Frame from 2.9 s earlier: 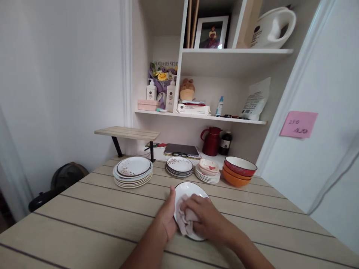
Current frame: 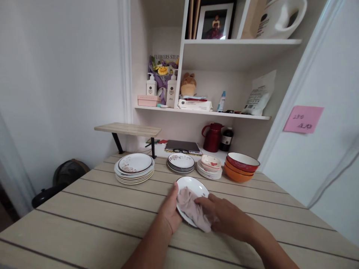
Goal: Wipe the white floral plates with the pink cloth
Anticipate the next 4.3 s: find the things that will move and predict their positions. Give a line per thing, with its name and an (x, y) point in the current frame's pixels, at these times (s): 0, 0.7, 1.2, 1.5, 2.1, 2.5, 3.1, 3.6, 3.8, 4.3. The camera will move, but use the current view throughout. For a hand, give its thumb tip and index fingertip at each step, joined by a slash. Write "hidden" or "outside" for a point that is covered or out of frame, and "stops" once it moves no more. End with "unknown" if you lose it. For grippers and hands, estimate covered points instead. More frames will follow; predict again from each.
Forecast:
white floral plate with dark rim: (194, 202) (194, 201) (197, 203) (196, 205) (199, 210) (202, 213) (201, 213) (199, 210) stops
pink cloth: (192, 208) (190, 210) (188, 211) (188, 205) (191, 203) (191, 204) (191, 203) (195, 202) (195, 201) (191, 201)
left hand: (179, 182)/(195, 186) (179, 182)/(196, 188) (180, 182)/(197, 190) (180, 183)/(197, 192) (186, 185)/(199, 192) (187, 185)/(198, 192) (187, 185)/(197, 190) (191, 190)/(192, 186) (190, 188)/(192, 185) (181, 182)/(199, 189)
right hand: (218, 229)/(196, 207) (208, 243)/(196, 213) (199, 251)/(187, 215) (202, 222)/(191, 218) (197, 204)/(192, 181) (196, 204)/(192, 200) (199, 203)/(191, 185) (207, 211)/(202, 209) (201, 212)/(199, 206) (197, 203)/(194, 205)

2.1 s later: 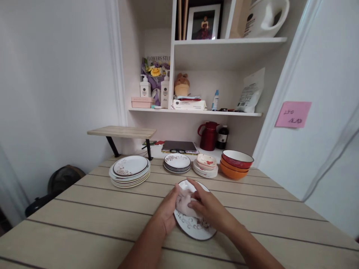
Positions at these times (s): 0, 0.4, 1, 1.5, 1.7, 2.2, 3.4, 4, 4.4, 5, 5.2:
pink cloth: (186, 203) (187, 205) (187, 203) (191, 202) (191, 201) (187, 202) (185, 188) (191, 220) (195, 189) (192, 188) (196, 197)
left hand: (181, 185)/(194, 192) (182, 186)/(193, 191) (181, 185)/(193, 190) (185, 190)/(188, 186) (185, 189)/(188, 185) (176, 183)/(194, 189) (177, 184)/(191, 185) (173, 183)/(189, 186) (174, 184)/(190, 186) (177, 183)/(192, 186) (177, 183)/(193, 186)
right hand: (192, 204)/(187, 181) (191, 204)/(187, 200) (194, 203)/(186, 185) (203, 211)/(198, 209) (197, 212)/(195, 206) (193, 203)/(189, 205) (195, 192)/(185, 187) (201, 222)/(191, 224) (206, 192)/(195, 190) (198, 193)/(192, 187) (200, 191)/(199, 194)

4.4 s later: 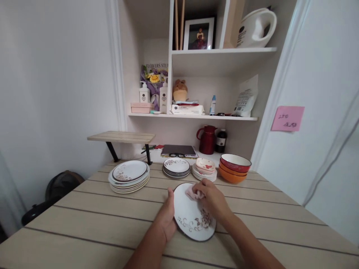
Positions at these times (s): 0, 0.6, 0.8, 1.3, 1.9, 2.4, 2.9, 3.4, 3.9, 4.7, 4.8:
pink cloth: (194, 194) (191, 193) (195, 202) (192, 207) (187, 204) (192, 206) (188, 189) (188, 230) (196, 197) (195, 193) (189, 192)
right hand: (205, 197)/(195, 194) (197, 198)/(191, 192) (199, 196)/(198, 199) (203, 200)/(195, 196) (191, 208)/(186, 199) (202, 211)/(189, 202) (196, 194)/(189, 184) (201, 228)/(186, 236) (206, 200)/(194, 192) (203, 196)/(192, 189) (197, 195)/(186, 186)

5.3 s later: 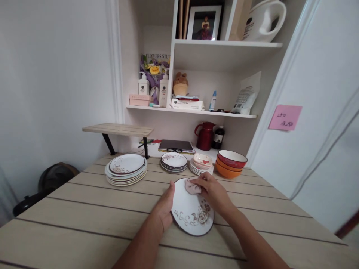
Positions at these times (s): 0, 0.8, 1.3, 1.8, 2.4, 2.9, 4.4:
pink cloth: (193, 187) (196, 197) (179, 191) (201, 209) (191, 181) (191, 203) (186, 214)
right hand: (202, 190)/(191, 183) (208, 201)/(196, 194) (188, 195)/(178, 186) (210, 206)/(196, 205) (198, 185)/(189, 175) (202, 228)/(185, 196) (200, 224)/(182, 214)

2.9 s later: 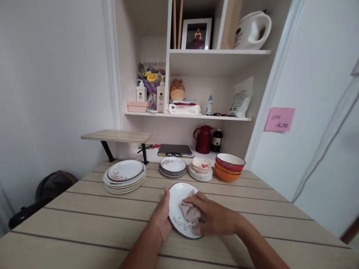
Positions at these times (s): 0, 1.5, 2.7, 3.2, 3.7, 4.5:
white floral plate with dark rim: (186, 210) (189, 211) (190, 211) (185, 207) (181, 200) (191, 203)
pink cloth: (190, 210) (185, 221) (183, 195) (179, 195) (176, 188) (192, 200)
left hand: (171, 188)/(187, 192) (168, 187)/(188, 194) (177, 191)/(182, 188) (179, 196)/(175, 188) (174, 190)/(170, 183) (176, 199)/(186, 195)
right hand: (202, 236)/(184, 202) (200, 232)/(182, 222) (190, 205)/(183, 189) (210, 180)/(207, 178) (191, 190)/(181, 191) (201, 193)/(191, 192)

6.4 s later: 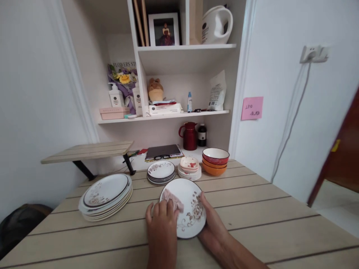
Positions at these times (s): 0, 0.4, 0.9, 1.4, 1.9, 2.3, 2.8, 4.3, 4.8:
white floral plate with dark rim: (183, 208) (187, 204) (173, 225) (188, 203) (178, 224) (182, 213) (190, 201) (177, 224) (175, 224)
pink cloth: (172, 201) (192, 213) (177, 198) (179, 205) (190, 209) (168, 198) (186, 209) (197, 216) (165, 198)
left hand: (172, 210)/(173, 203) (189, 224)/(193, 215) (174, 205)/(177, 194) (176, 214)/(181, 206) (186, 217)/(190, 206) (167, 206)/(168, 197) (184, 219)/(188, 208) (193, 223)/(198, 210) (164, 208)/(164, 196)
right hand: (198, 193)/(183, 193) (202, 189)/(188, 191) (189, 200)/(174, 202) (203, 190)/(189, 189) (193, 198)/(179, 203) (196, 195)/(183, 195) (205, 190)/(192, 189) (196, 197)/(182, 204) (191, 202)/(175, 203)

